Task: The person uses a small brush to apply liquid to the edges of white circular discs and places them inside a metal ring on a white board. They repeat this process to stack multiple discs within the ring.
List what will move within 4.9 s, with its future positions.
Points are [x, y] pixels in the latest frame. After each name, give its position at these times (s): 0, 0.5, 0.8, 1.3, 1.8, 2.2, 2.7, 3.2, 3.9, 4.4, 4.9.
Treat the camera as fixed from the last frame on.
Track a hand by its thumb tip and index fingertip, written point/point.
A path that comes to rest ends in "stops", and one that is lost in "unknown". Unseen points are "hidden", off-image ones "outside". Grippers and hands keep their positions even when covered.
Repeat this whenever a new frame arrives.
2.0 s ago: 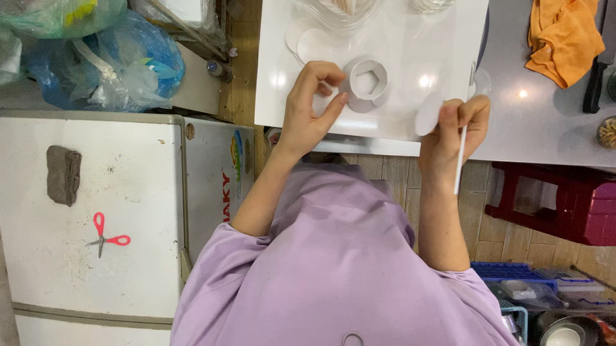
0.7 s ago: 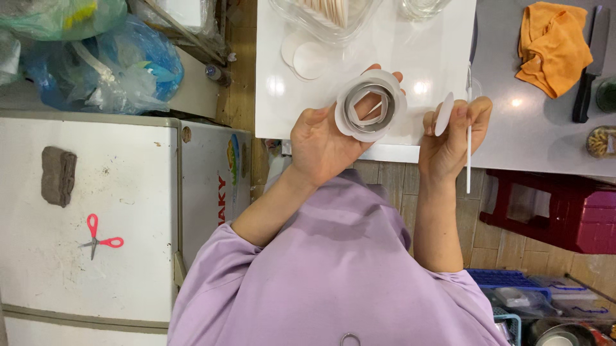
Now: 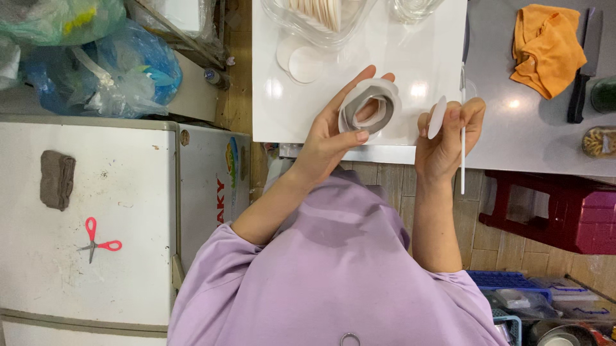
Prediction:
metal ring covered with white discs: [370, 108] [351, 103] [346, 100] stops
small white-handled brush: [463, 130] [461, 131] [428, 130] [387, 126] [385, 125] [386, 124] [384, 122] [373, 112] [386, 116] [464, 71] [441, 119]
white circular disc: [437, 117] [431, 122] [382, 127] [342, 124] [342, 124] [342, 122] [343, 127] [341, 125] [346, 127] [350, 121] [352, 119]
left hand: [369, 138]/[372, 69] [356, 146]/[361, 73] [344, 122]/[347, 65] [329, 114]/[321, 89] [328, 112]/[319, 89] [327, 113]/[318, 91] [339, 119]/[334, 114] [339, 116]/[333, 114] [341, 119]/[339, 111] [347, 119]/[341, 113] [348, 122]/[345, 108]
right hand: [457, 107]/[461, 122] [451, 112]/[456, 126] [399, 113]/[420, 126] [356, 109]/[381, 123] [356, 107]/[379, 124] [354, 105]/[378, 121] [352, 108]/[376, 121] [356, 118]/[365, 124] [361, 113]/[371, 120] [449, 49]/[460, 42] outside

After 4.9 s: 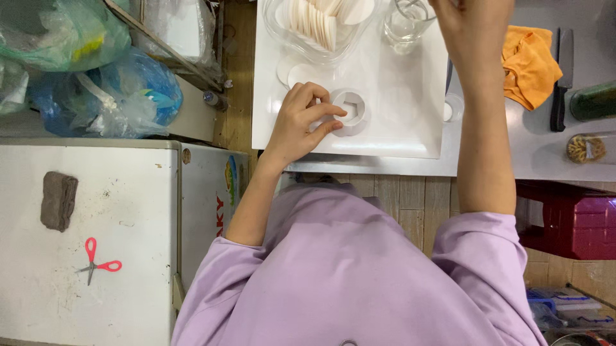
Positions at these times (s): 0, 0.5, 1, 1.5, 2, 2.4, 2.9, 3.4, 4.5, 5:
small white-handled brush: [431, 121] [416, 158] [409, 158] [416, 150] [402, 157] [413, 154] [412, 139] [409, 141] [408, 146] [398, 134]
white circular disc: [305, 77] [305, 77] [305, 77] [305, 77] [305, 77] [305, 77] [305, 77] [296, 82] [358, 126] [347, 128]
left hand: [345, 128]/[341, 115] [347, 124]/[339, 118] [346, 123]/[339, 117] [346, 124]/[339, 118] [346, 123]/[338, 117] [331, 111]/[335, 105] [303, 81]/[290, 55] [311, 90]/[297, 67] [352, 136]/[347, 128] [335, 129]/[326, 107]
right hand: outside/[452, 2] [389, 136]/[404, 142] [382, 138]/[397, 143] [390, 129]/[403, 134] [375, 139]/[389, 143] [390, 131]/[404, 132] [398, 124]/[391, 120] [393, 125]/[388, 121] [377, 144]/[391, 140] [362, 128]/[386, 129]

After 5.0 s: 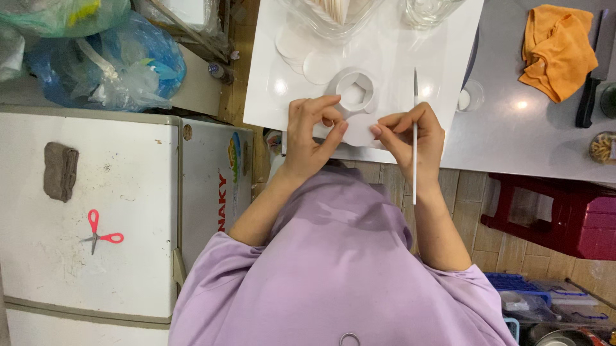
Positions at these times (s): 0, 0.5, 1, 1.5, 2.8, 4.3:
small white-handled brush: [415, 136] [403, 115] [399, 113] [398, 111] [400, 119] hidden
white circular disc: [360, 130] [358, 115] [357, 118] [355, 121] [359, 121] [358, 111]
left hand: [347, 126]/[339, 101] [344, 108]/[335, 93] [342, 111]/[336, 99] [349, 112]/[350, 107] [364, 117]/[356, 111] [334, 82]/[326, 50]
right hand: [375, 125]/[402, 130] [369, 97]/[396, 107] [366, 99]/[394, 108] [362, 102]/[391, 106] [371, 112]/[387, 119] outside

